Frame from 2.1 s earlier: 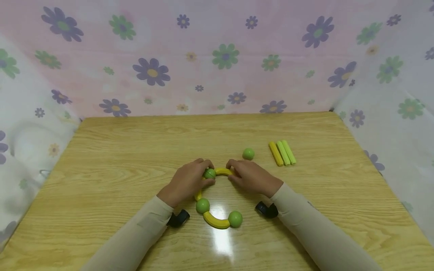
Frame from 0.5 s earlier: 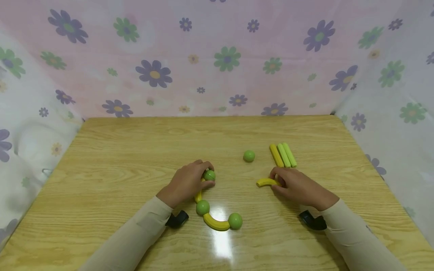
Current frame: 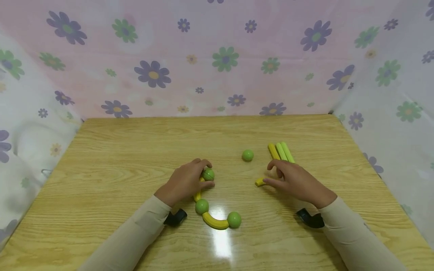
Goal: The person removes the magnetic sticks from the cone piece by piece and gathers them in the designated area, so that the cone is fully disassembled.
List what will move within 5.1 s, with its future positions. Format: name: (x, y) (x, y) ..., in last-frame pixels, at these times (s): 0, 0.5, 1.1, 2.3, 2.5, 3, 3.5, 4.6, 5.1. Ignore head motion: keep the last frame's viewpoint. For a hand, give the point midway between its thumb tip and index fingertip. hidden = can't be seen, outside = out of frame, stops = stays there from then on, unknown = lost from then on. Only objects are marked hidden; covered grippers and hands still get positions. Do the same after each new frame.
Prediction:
curved yellow magnetic stick: (214, 223) (214, 223) (206, 227) (203, 227) stops
green magnetic ball: (209, 175) (209, 176) (212, 178) (234, 165) (246, 158) (261, 154) (261, 156) hidden (259, 153)
green magnetic ball: (234, 220) (234, 220) (227, 230) (222, 233) stops
left hand: (217, 177) (206, 186) (208, 188) (209, 187) (208, 188) (209, 188) (209, 188) (204, 194) (202, 204)
right hand: (268, 177) (235, 173) (213, 181) (235, 167) (248, 160) (263, 155) (264, 157) (249, 160) (224, 175)

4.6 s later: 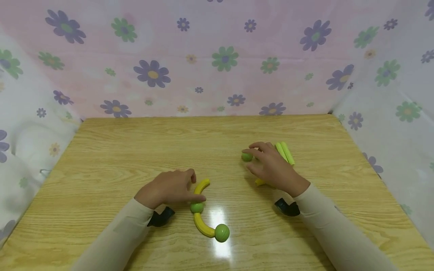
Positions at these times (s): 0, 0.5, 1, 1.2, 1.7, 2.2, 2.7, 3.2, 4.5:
curved yellow magnetic stick: (200, 187) (200, 188) (208, 187) (213, 189) (217, 188) (219, 187) (224, 184) (253, 183) (268, 189)
curved yellow magnetic stick: (203, 227) (202, 227) (200, 225) (198, 222) (192, 208) (191, 204) stops
green magnetic ball: (197, 206) (198, 204) (202, 202) (201, 198) (202, 189) stops
green magnetic ball: (222, 233) (222, 233) (216, 237) (214, 236) (199, 225) (195, 221) stops
left hand: (204, 194) (201, 204) (207, 200) (208, 200) (210, 192) stops
right hand: (249, 160) (224, 175) (216, 188) (218, 191) (220, 193) (222, 190) (227, 187) (257, 187) (272, 193)

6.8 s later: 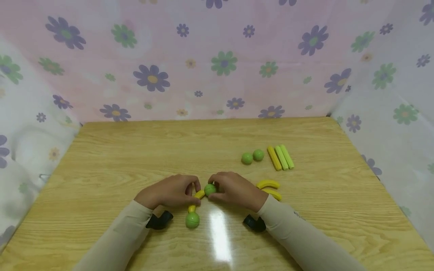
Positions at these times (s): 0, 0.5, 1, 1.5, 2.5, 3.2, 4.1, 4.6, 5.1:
curved yellow magnetic stick: (195, 199) (195, 197) (196, 196) (195, 195) (195, 195) (198, 192) (208, 195) (215, 198) (229, 190)
green magnetic ball: (210, 190) (211, 189) (218, 176) (251, 143) (250, 146) hidden (247, 149) stops
green magnetic ball: (192, 220) (189, 216) (189, 215) (190, 215) (189, 215) (192, 211) (197, 206) (201, 204) (201, 204)
left hand: (203, 200) (204, 196) (203, 196) (203, 196) (203, 195) (206, 193) (207, 206) (210, 207) (209, 210)
right hand: (213, 194) (213, 191) (221, 178) (254, 144) (253, 146) (240, 161) (217, 196) (221, 201) (235, 193)

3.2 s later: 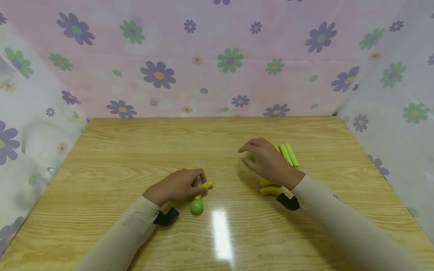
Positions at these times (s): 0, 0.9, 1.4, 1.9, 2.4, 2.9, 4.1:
curved yellow magnetic stick: (203, 188) (212, 192) (219, 195) (233, 187) (262, 169) (269, 172) (270, 176)
green magnetic ball: (197, 207) (201, 202) (205, 200) (206, 200) (205, 199) (205, 198) (230, 155)
left hand: (210, 189) (211, 202) (215, 203) (213, 207) (212, 205) (213, 203) (238, 156)
right hand: (245, 158) (221, 193) (225, 198) (240, 190) (268, 173) (276, 174) (276, 175)

